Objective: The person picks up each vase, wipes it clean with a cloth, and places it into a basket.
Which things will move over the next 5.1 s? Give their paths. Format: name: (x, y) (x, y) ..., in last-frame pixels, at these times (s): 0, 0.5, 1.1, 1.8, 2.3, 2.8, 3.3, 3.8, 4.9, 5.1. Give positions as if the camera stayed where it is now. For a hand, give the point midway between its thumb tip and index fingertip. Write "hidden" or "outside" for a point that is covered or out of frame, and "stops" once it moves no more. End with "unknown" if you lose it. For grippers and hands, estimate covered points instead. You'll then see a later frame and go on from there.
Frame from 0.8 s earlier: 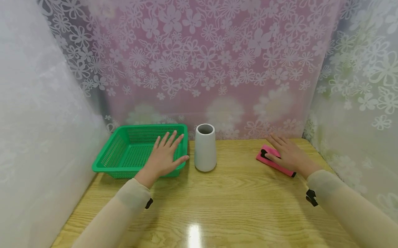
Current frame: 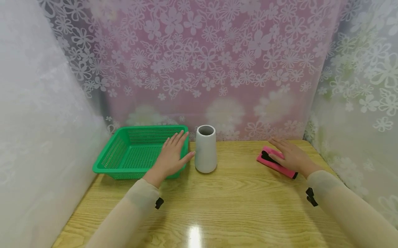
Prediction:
left hand: (196, 142) (200, 135) (205, 129) (205, 128) (207, 125) (209, 125) stops
right hand: (273, 148) (271, 145) (268, 146) (271, 152) (269, 150) (266, 151) (266, 154) stops

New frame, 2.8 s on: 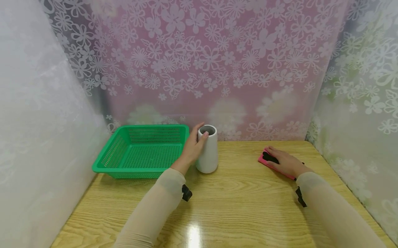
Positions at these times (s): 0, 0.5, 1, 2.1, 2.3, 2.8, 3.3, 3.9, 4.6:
pink cloth with black trim: (278, 164) (278, 166) (277, 167) (277, 169) (276, 169) (275, 164) (268, 158) (255, 148) (243, 144)
right hand: (269, 155) (269, 158) (269, 161) (268, 161) (268, 160) (264, 154) (256, 147) (247, 136) (240, 131)

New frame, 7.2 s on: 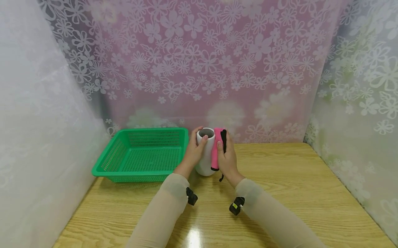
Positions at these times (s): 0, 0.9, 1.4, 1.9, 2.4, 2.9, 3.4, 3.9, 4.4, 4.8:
pink cloth with black trim: (218, 149) (219, 158) (221, 165) (222, 167) (223, 168) (229, 167) (231, 153) (229, 141) (222, 139) (215, 141)
right hand: (226, 135) (227, 143) (226, 148) (226, 150) (225, 151) (227, 152) (231, 138) (232, 124) (227, 125) (220, 128)

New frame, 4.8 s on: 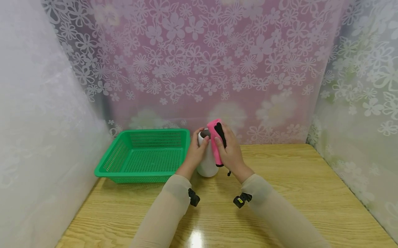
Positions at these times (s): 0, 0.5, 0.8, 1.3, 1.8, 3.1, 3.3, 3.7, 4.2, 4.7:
pink cloth with black trim: (217, 142) (217, 143) (218, 143) (219, 145) (220, 146) (222, 162) (222, 164) (223, 168) (225, 169) (228, 168)
right hand: (222, 129) (222, 130) (223, 131) (226, 131) (227, 133) (228, 147) (229, 149) (228, 153) stops

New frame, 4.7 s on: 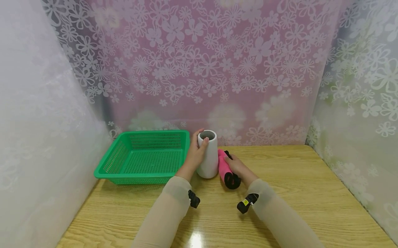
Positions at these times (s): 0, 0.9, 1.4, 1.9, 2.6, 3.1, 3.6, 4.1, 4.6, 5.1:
pink cloth with black trim: (228, 169) (231, 155) (225, 148) (220, 146) (219, 147) (219, 148) (220, 149) (220, 156) (220, 161) (221, 166)
right hand: (230, 156) (234, 139) (229, 132) (225, 131) (224, 134) (224, 134) (225, 135) (226, 141) (227, 148) (227, 151)

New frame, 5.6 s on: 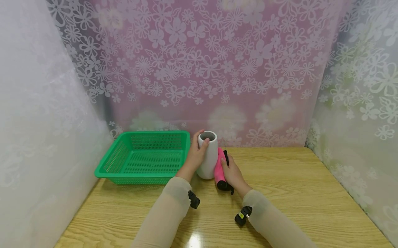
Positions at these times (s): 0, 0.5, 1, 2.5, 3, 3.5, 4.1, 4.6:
pink cloth with black trim: (222, 169) (224, 174) (227, 173) (229, 150) (220, 148) (218, 148) (220, 154) (220, 160)
right hand: (228, 155) (228, 159) (229, 159) (232, 134) (225, 135) (223, 137) (226, 141) (227, 146)

